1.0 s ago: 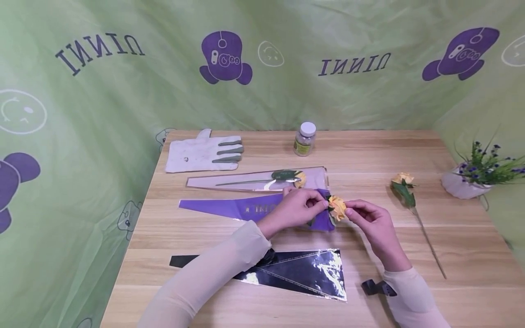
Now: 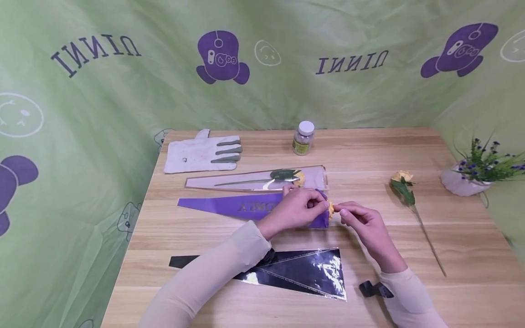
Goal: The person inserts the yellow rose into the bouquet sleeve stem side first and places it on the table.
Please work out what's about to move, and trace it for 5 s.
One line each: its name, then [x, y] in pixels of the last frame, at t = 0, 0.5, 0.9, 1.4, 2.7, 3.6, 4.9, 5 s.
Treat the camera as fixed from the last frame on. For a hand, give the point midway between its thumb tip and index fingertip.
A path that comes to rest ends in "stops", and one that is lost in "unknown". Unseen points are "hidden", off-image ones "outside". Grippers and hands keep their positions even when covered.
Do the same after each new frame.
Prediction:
yellow rose: [331, 210] [330, 211] [332, 208] [331, 209] hidden [305, 211] stops
black bouquet sleeve: [275, 272] [275, 272] [275, 272] [275, 272] [275, 272] [275, 272] [275, 272] [287, 268]
left hand: [328, 208] [326, 209] [322, 208] [326, 210] [328, 208] [311, 219] [288, 269] [288, 284]
right hand: [340, 211] [336, 213] [343, 211] [337, 211] [327, 217] [328, 215] [335, 263] [330, 274]

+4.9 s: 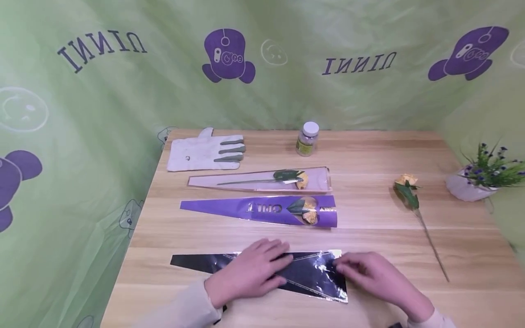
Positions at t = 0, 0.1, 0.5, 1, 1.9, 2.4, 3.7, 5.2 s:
black bouquet sleeve: [295, 272] [296, 272] [297, 257] [294, 252] [291, 253] [287, 251] [243, 248] [248, 253]
left hand: [291, 270] [290, 285] [288, 266] [286, 263] [286, 263] [284, 264] [300, 262] [311, 259]
right hand: [338, 266] [333, 276] [327, 255] [331, 251] [330, 256] [328, 254] [336, 250] [320, 254]

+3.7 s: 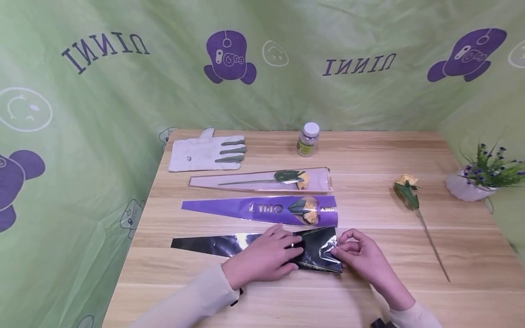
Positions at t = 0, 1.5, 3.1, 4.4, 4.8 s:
yellow rose: [409, 195] [409, 195] [408, 196] [409, 214] [397, 221]
left hand: [301, 261] [312, 259] [309, 250] [310, 245] [313, 246]
right hand: [337, 250] [321, 254] [420, 214] [387, 217] [378, 224]

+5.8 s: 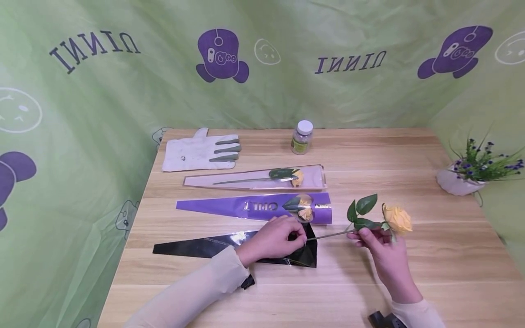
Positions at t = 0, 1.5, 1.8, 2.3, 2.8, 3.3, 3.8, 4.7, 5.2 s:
black bouquet sleeve: [234, 243] [240, 233] stops
yellow rose: [369, 224] [349, 240] [348, 238] [343, 240] [339, 241] [335, 240] [329, 241] [326, 240] [323, 241]
right hand: [363, 228] [343, 245] [349, 242] [343, 247] [338, 254] [342, 250] [342, 247] [338, 248] [333, 243]

